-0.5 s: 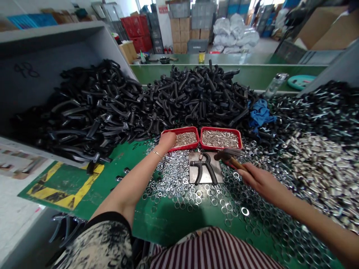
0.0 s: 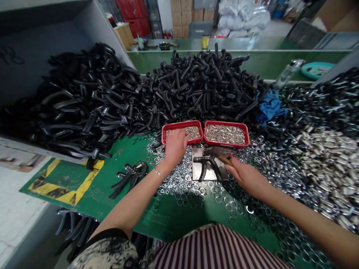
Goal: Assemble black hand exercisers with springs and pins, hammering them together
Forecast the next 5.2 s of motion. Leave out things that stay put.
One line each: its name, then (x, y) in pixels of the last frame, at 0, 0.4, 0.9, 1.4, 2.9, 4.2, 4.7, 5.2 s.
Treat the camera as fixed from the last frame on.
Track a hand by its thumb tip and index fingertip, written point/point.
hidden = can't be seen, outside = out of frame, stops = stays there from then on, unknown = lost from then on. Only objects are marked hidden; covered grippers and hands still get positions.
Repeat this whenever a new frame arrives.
wooden-handled claw hammer: (227, 161) (239, 156) (239, 159) (231, 144) (245, 184) (251, 188) stops
black hand exerciser: (208, 164) (208, 164) (208, 164) (211, 161) (133, 176) stops
black exerciser handle with spring barrel: hidden hidden hidden hidden hidden (159, 154) (171, 156) (200, 160)
silver spring sleeve: hidden hidden hidden hidden hidden hidden (234, 154) (226, 153)
left hand: (188, 137)/(187, 137) (205, 147)/(206, 149) (204, 151)/(204, 151) (210, 166)/(210, 163) (122, 178)/(122, 175) (166, 159)/(164, 155) (173, 157)/(175, 156) (211, 153)/(207, 152)
right hand: (226, 165)/(230, 171) (237, 160)/(235, 168) (236, 163)/(233, 170) (226, 150)/(229, 156) (244, 192)/(237, 178) unknown

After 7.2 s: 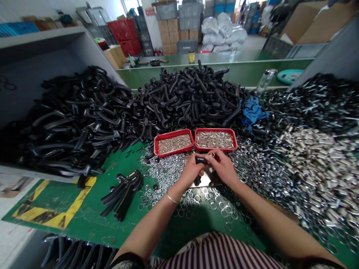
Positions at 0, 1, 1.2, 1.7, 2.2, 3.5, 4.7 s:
black exerciser handle with spring barrel: (199, 164) (196, 163) (201, 162) (202, 163) (190, 165) (200, 166) (201, 163)
silver spring sleeve: hidden (189, 152) (193, 154) (196, 154) hidden (194, 150) (195, 153)
left hand: (209, 170)/(207, 159) (196, 151)/(199, 154) (199, 154)/(202, 155) (199, 155)/(200, 156) (191, 148)/(191, 152) (202, 151)/(203, 154) (200, 154)/(202, 155)
right hand: (207, 157)/(208, 157) (227, 156)/(224, 156) (203, 158)/(204, 159) (204, 166)/(202, 162) (253, 157)/(248, 154) (211, 163)/(206, 158) (204, 164)/(205, 169)

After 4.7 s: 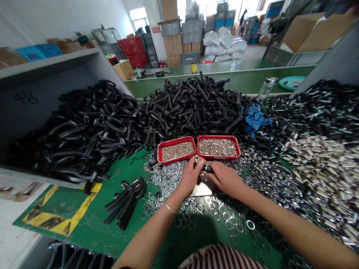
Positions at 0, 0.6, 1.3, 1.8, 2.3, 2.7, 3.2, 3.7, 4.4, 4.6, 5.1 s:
wooden-handled claw hammer: hidden hidden hidden (242, 196) (243, 185) (241, 180) (244, 179) (235, 177) (235, 178) (230, 175) (229, 185)
silver spring sleeve: (197, 160) (196, 163) (203, 168) (208, 171) (208, 171) (208, 171) (208, 171) (208, 171) (208, 171) (208, 171) (213, 168)
left hand: (202, 161)/(204, 163) (201, 164)/(202, 166) (211, 172)/(208, 170) (205, 147)/(206, 150) (206, 147)/(206, 150) (205, 146)/(205, 148) (202, 152)/(202, 151) (201, 168)/(199, 171) (208, 179)/(201, 167) (209, 185)/(199, 163) (213, 183)/(200, 166)
right hand: (206, 172)/(207, 177) (207, 174)/(210, 181) (220, 181)/(217, 180) (243, 199)/(241, 195) (241, 189)/(242, 187) (238, 184)/(240, 187) (240, 184)/(241, 186) (233, 183)/(230, 178) (236, 185)/(234, 184) (230, 183)/(228, 181) (222, 173)/(218, 174)

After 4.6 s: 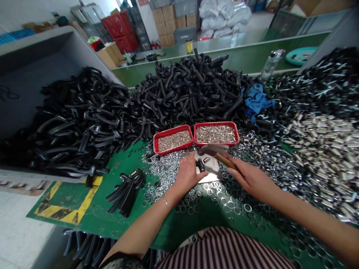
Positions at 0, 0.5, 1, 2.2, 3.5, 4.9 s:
wooden-handled claw hammer: (228, 162) (226, 172) (226, 172) hidden hidden hidden
black exerciser handle with spring barrel: (200, 165) (201, 164) (215, 178) (213, 179) (203, 171) (201, 172)
black hooked exerciser handle: hidden hidden hidden (199, 176) (197, 158) (190, 166)
silver spring sleeve: (206, 159) (211, 157) (225, 161) hidden hidden (203, 162)
left hand: (207, 174)/(197, 152) (211, 171)/(197, 156) (180, 117)/(186, 112) (202, 161)/(207, 167) (206, 170)/(197, 161) (190, 152)/(189, 151)
right hand: (228, 170)/(226, 169) (219, 161)/(216, 162) (222, 161)/(215, 165) (212, 161)/(217, 167) (207, 151)/(206, 150) (206, 154)/(207, 157)

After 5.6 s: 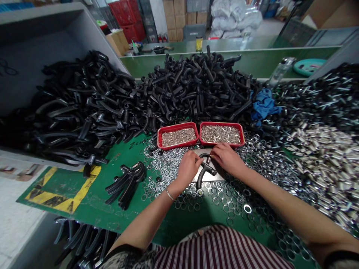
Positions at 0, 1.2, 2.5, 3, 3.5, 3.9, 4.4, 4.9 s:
wooden-handled claw hammer: hidden (239, 163) (279, 155) (290, 171) stops
black exerciser handle with spring barrel: (204, 170) (210, 170) (202, 165) stops
black hooked exerciser handle: (200, 158) (206, 158) (209, 163) (214, 166) stops
red-handled pick tool: (241, 163) (241, 163) (241, 163) (237, 158) (219, 144) (218, 145) (227, 135) (232, 159)
silver spring sleeve: (208, 160) hidden hidden (203, 155) stops
left hand: (203, 160)/(200, 162) (208, 171)/(209, 161) (205, 160)/(200, 147) (206, 166)/(202, 158) (207, 166)/(203, 157) (207, 167)/(203, 157) (207, 169)/(203, 158) (174, 138)/(175, 138)
right hand: (213, 155)/(213, 156) (236, 167)/(239, 169) (272, 151)/(271, 159) (238, 159)/(241, 159) (213, 146)/(215, 148) (211, 150)/(213, 150) (219, 140)/(218, 144) (233, 142)/(233, 142)

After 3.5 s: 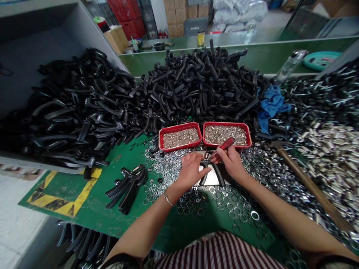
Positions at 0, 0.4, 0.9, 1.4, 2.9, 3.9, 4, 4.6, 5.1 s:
black hooked exerciser handle: (217, 170) (217, 170) (218, 169) (217, 169) (220, 173) (214, 174) (214, 174) (214, 178) (214, 177)
red-handled pick tool: (224, 146) (223, 147) (234, 138) (238, 163) stops
left hand: (211, 169)/(206, 160) (211, 170)/(206, 159) (210, 173)/(206, 160) (176, 139)/(177, 139) (211, 166)/(210, 165) (203, 159)/(201, 159) (202, 159)/(200, 160) (203, 162)/(201, 163) (204, 163)/(203, 163)
right hand: (218, 149)/(219, 150) (215, 152)/(217, 153) (225, 142)/(223, 146) (239, 145)/(239, 144) (204, 141)/(205, 142) (212, 164)/(212, 164) (211, 164)/(211, 165) (210, 166)/(211, 166) (211, 166)/(210, 168)

